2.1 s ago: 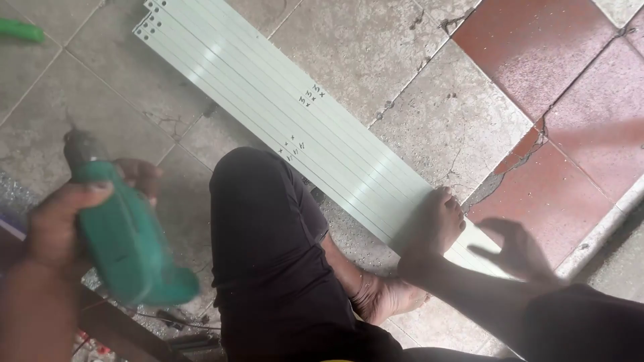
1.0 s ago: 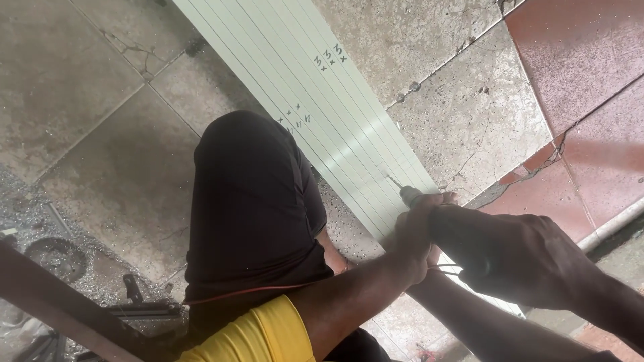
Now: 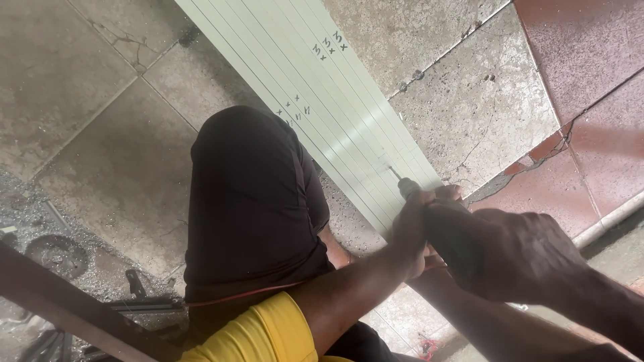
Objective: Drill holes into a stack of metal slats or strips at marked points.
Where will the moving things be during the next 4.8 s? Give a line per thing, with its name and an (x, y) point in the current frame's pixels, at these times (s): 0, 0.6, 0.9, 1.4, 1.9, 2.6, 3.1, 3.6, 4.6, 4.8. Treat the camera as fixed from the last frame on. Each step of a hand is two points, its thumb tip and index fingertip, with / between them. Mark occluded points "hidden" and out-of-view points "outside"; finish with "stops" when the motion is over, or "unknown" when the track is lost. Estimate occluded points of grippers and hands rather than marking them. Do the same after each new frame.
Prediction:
green corded drill with thin bit: (455, 233) (452, 226) (452, 230) (450, 222) (438, 229) (438, 229) (431, 237) (427, 236) (422, 239) (421, 236)
left hand: (430, 196)/(453, 195) (421, 189)/(446, 192) (422, 193)/(450, 199) (411, 187)/(443, 189) (407, 192)/(439, 189) (402, 188)/(439, 188) (399, 200)/(430, 212) (393, 201)/(430, 201) (385, 205)/(424, 216) (385, 204)/(424, 216)
right hand: (448, 248)/(441, 232) (459, 245)/(442, 228) (441, 256)/(425, 224) (446, 249)/(426, 234) (436, 234)/(416, 231) (420, 249)/(419, 236) (415, 252)/(408, 239) (405, 260)/(402, 236) (409, 264)/(410, 250) (407, 261)/(408, 246)

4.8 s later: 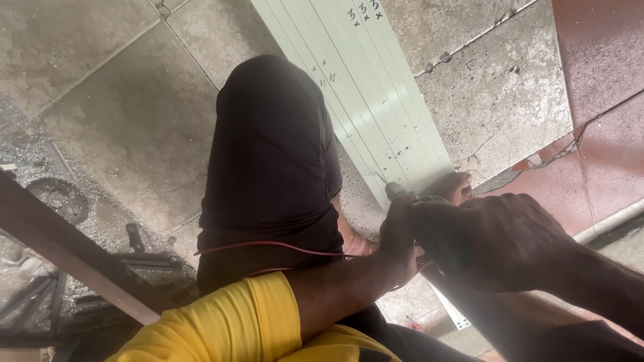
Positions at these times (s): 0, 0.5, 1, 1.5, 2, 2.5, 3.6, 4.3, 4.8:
green corded drill with thin bit: (443, 229) (440, 231) (430, 237) (433, 236) (428, 226) (429, 228) (447, 225) (451, 227) (454, 216)
left hand: (407, 194)/(444, 210) (407, 197)/(437, 212) (397, 205)/(424, 215) (401, 201)/(420, 225) (395, 198)/(428, 217) (393, 192)/(413, 202) (412, 184)/(460, 187) (416, 189)/(450, 193) (422, 178)/(465, 182)
right hand: (430, 253)/(432, 239) (426, 255)/(422, 239) (428, 257)/(424, 242) (416, 254)/(414, 241) (419, 251)/(418, 240) (414, 259)/(400, 236) (436, 245)/(421, 227) (438, 242)/(428, 217) (445, 237)/(432, 213)

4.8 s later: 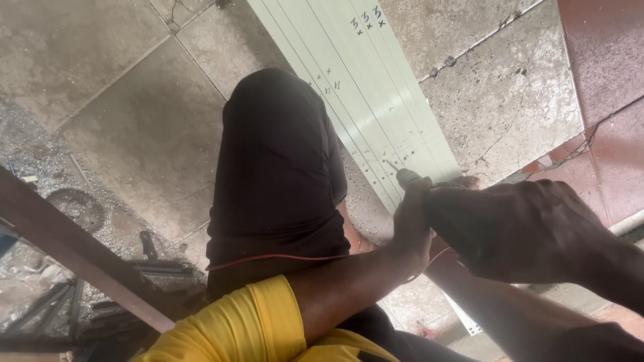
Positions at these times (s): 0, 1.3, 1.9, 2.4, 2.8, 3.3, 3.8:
green corded drill with thin bit: (459, 217) (460, 220) (447, 227) (445, 230) (446, 219) (483, 217) (474, 209)
left hand: (427, 180)/(470, 184) (423, 173)/(470, 186) (415, 190)/(452, 202) (412, 194)/(449, 203) (415, 185)/(467, 198) (443, 178)/(469, 195) (436, 174)/(457, 196)
right hand: (450, 238)/(437, 214) (456, 237)/(450, 214) (446, 248)/(426, 237) (432, 248)/(428, 233) (440, 255)/(432, 240) unknown

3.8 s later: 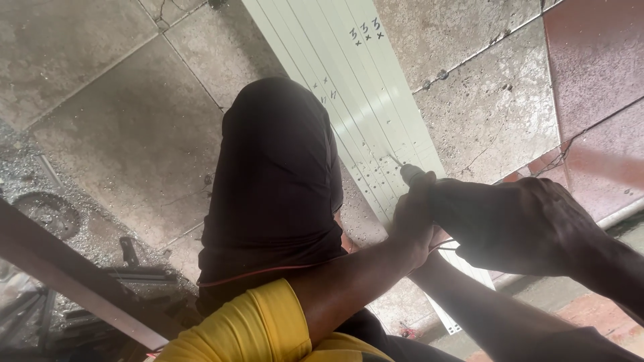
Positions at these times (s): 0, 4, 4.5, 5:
green corded drill with thin bit: (465, 209) (498, 227) (495, 213) (493, 212)
left hand: (428, 175)/(447, 196) (466, 184)/(471, 201) (459, 174)/(463, 191) (452, 173)/(470, 193)

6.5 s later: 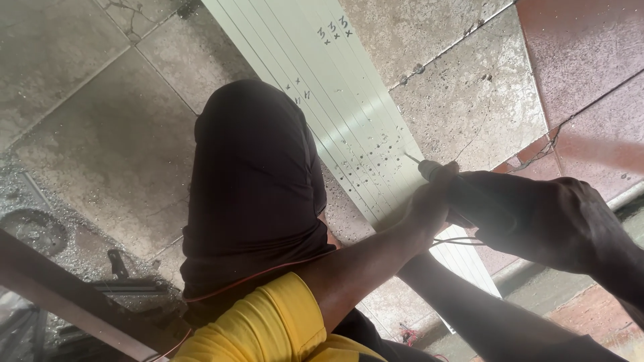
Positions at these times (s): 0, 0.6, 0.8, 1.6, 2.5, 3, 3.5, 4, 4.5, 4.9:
left hand: (449, 167)/(454, 181) (446, 172)/(448, 188) (440, 175)/(443, 182) (443, 158)/(446, 179) (438, 162)/(457, 184) (455, 170)/(468, 203) (454, 172)/(463, 203) (453, 175)/(461, 210) (452, 170)/(460, 206) (449, 164)/(460, 196)
right hand: (533, 200)/(546, 173) (523, 215)/(550, 196) (484, 240)/(515, 227) (509, 228)/(539, 211) (452, 214)/(483, 192) (484, 243)/(476, 203) (482, 241)/(473, 192) (477, 251)/(474, 193) (483, 244)/(466, 196) (554, 217)/(536, 183)

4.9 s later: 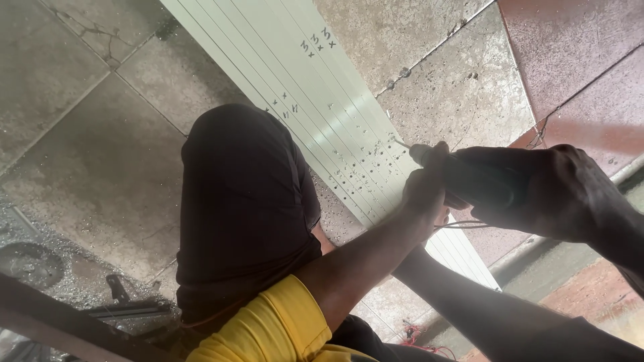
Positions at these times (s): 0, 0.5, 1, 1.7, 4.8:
green corded drill with thin bit: (481, 179) (483, 186) (514, 185) hidden (105, 324)
left hand: (441, 146)/(456, 179) (443, 150)/(460, 172) (471, 154)/(488, 173) unknown
right hand: (555, 193)/(534, 160) (503, 217)/(494, 191) (442, 249)/(440, 226) (531, 328)/(557, 306) unknown

